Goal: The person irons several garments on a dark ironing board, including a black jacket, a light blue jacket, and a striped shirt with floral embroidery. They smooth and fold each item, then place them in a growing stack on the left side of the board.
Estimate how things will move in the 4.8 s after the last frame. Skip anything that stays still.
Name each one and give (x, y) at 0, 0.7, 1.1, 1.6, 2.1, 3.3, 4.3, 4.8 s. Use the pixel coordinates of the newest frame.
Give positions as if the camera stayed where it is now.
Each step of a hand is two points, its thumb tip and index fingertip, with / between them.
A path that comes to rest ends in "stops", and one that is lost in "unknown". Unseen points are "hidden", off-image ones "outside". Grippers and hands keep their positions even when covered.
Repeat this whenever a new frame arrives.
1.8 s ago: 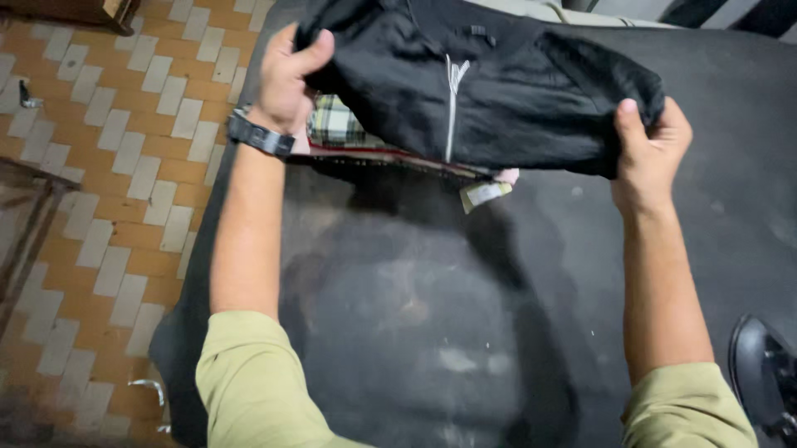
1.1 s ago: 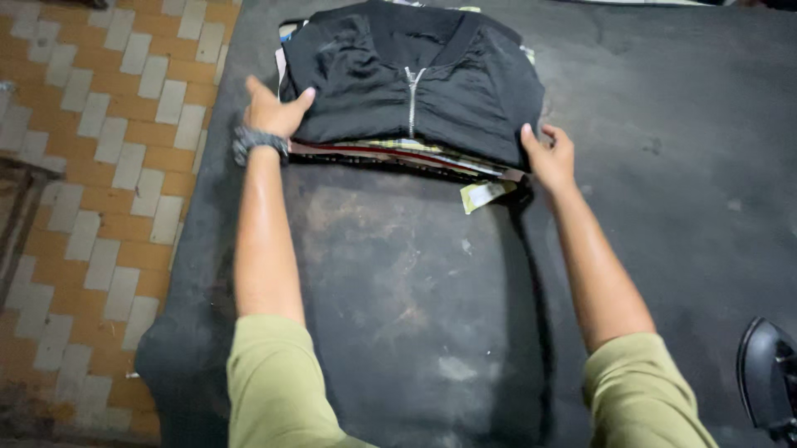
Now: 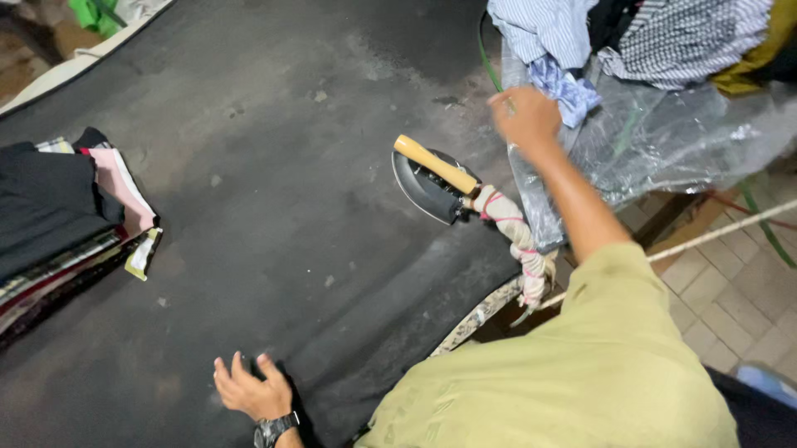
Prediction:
light blue satin jacket: (563, 90) (531, 115) (572, 95) outside (285, 300) outside (316, 363) (346, 417)
left hand: (265, 354)/(237, 354) (275, 363)/(254, 360) (275, 337)/(258, 330) outside (250, 396)/(213, 387) outside (267, 254)/(270, 249) outside
right hand: (498, 104)/(499, 105) (542, 164)/(545, 157) (598, 71)/(598, 60) (394, 404)/(358, 411) (400, 276)/(396, 263) (357, 130)/(351, 128) (415, 374)/(403, 354) (542, 233)/(543, 218)

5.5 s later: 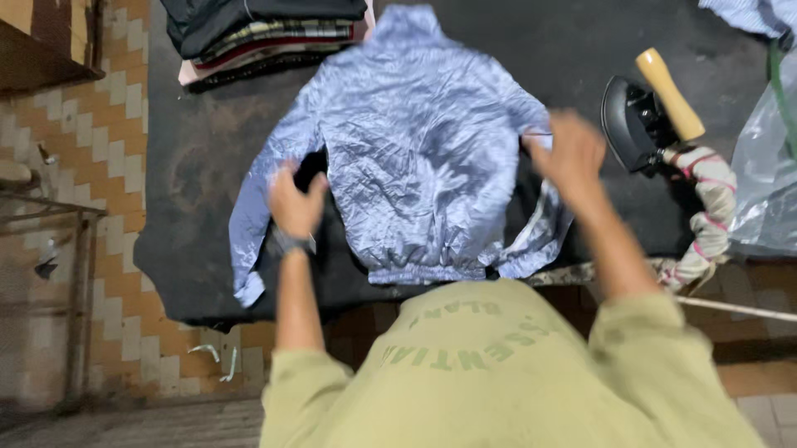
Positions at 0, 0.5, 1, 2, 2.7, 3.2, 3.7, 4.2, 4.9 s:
light blue satin jacket: (421, 156) (416, 160) (429, 161) (454, 206) (441, 208) (456, 203) (445, 192) (442, 198) (445, 203)
left hand: (323, 180)/(293, 160) (378, 243)/(364, 246) (394, 273)/(389, 268) (412, 320)/(414, 318) (405, 152)/(392, 136) (410, 154)/(390, 130) (374, 187)/(374, 183) (362, 192)/(356, 182) (333, 214)/(337, 206)
right hand: (532, 134)/(552, 122) (632, 140)/(652, 133) (501, 250)/(502, 248) (543, 270)/(550, 274) (452, 142)/(456, 123) (519, 63)/(534, 51) (755, 59)/(762, 71) (508, 190)/(498, 173) (525, 140)/(522, 129)

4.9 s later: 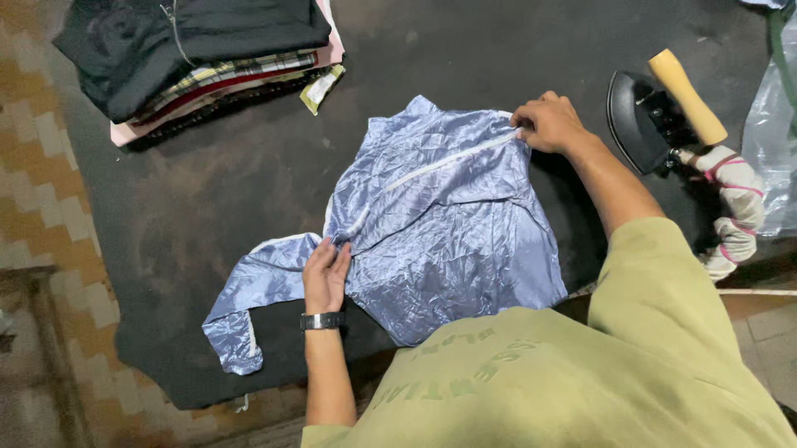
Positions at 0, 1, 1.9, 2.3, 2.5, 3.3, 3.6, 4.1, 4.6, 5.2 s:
light blue satin jacket: (446, 218) (455, 209) (451, 212) (448, 212) (448, 209) (439, 241) (447, 213) (451, 214) (447, 212) (443, 214)
left hand: (328, 251)/(330, 240) (323, 198)/(324, 214) (411, 197)/(410, 195) (429, 224)/(413, 187) (419, 220)/(405, 184) (292, 229)/(253, 230) (368, 208)/(356, 190) (338, 209)/(330, 197) (346, 205)/(332, 190) (412, 220)/(379, 196)
right hand: (519, 137)/(514, 124) (522, 192)/(523, 182) (434, 170)/(431, 180) (449, 193)/(444, 170) (419, 212)/(420, 180) (499, 177)/(485, 172) (533, 187)/(517, 167) (564, 148)/(569, 140) (541, 136)/(550, 132) (677, 98)/(703, 84)

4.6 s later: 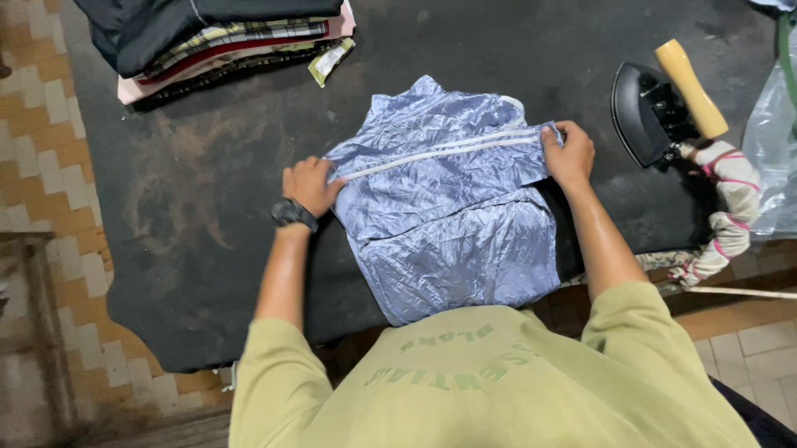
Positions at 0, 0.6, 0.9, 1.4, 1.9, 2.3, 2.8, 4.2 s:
light blue satin jacket: (446, 199) (442, 200) (444, 201) (447, 206) (453, 208) (444, 217) (445, 206) (437, 204)
black steam iron with wooden handle: (658, 106) (651, 105) (612, 112) (492, 114) (438, 111) (392, 113) (474, 162) (387, 198)
left hand: (346, 183)/(334, 167) (411, 203)/(379, 177) (379, 190)/(363, 175) (334, 166)/(323, 171) (332, 172)/(325, 170) (323, 176)/(311, 170) (325, 175)/(320, 171) (259, 226)/(239, 221)
right hand: (545, 127)/(554, 124) (681, 97)/(707, 84) (622, 111)/(643, 86) (498, 120)/(509, 85) (447, 103)/(449, 86) (405, 111)/(392, 86) (487, 147)/(486, 132) (389, 181)/(365, 174)

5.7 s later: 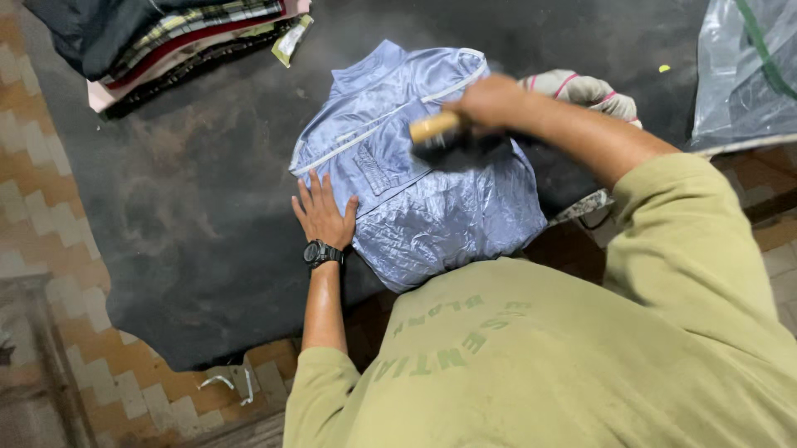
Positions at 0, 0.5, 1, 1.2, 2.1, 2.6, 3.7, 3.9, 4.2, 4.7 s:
light blue satin jacket: (417, 168) (417, 165) (409, 166) (410, 164) (415, 165) (400, 128) (408, 137) (413, 137) (411, 139) (410, 132)
black steam iron with wooden handle: (458, 139) (502, 124) (488, 166) (552, 111) (617, 48) (617, 48) (617, 48) (617, 48) (617, 48) (605, 48)
left hand: (357, 197)/(325, 174) (341, 193)/(318, 175) (358, 212)/(339, 185) (348, 242)/(342, 219) (376, 235)/(370, 227) (322, 167)/(317, 183) (326, 117)/(318, 128) (337, 111)/(326, 120) (322, 110)/(317, 111) (326, 153)/(314, 156)
right hand: (476, 125)/(462, 111) (509, 114)/(501, 95) (483, 157)/(461, 142) (567, 121)/(537, 79) (531, 118)/(526, 113) (490, 93)/(493, 94) (451, 49)/(463, 56) (438, 57)/(447, 57) (453, 47)/(456, 46) (597, 35)/(613, 19)

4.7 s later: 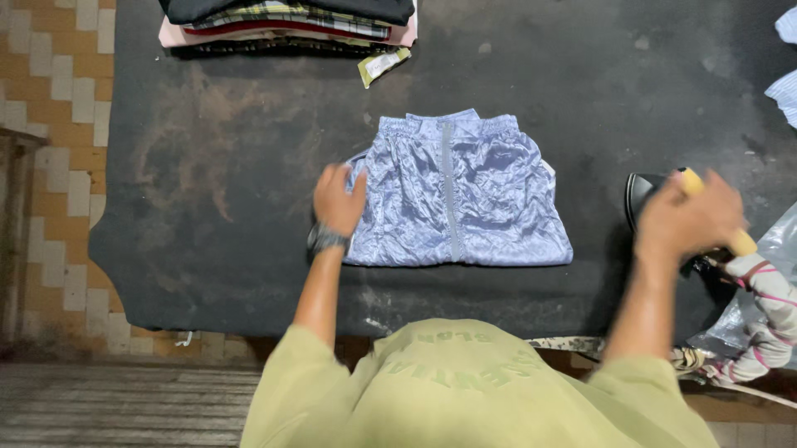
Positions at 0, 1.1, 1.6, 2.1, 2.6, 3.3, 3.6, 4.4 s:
black steam iron with wooden handle: (666, 214) (421, 147) (398, 191) (381, 240) (437, 173) (504, 159) stops
left hand: (364, 178)/(351, 173) (349, 245)/(346, 244) (353, 246)/(348, 241) (328, 244)/(324, 232) (363, 225)/(361, 200) (357, 227)/(354, 202) (354, 228)/(348, 204) (354, 230)/(347, 208)
right hand: (664, 190)/(685, 184) (434, 142)/(404, 104) (427, 177)/(385, 145) (396, 226)/(354, 198) (441, 162)/(411, 118) (517, 151)/(497, 101) (524, 153)/(511, 103) (521, 148)/(512, 99)

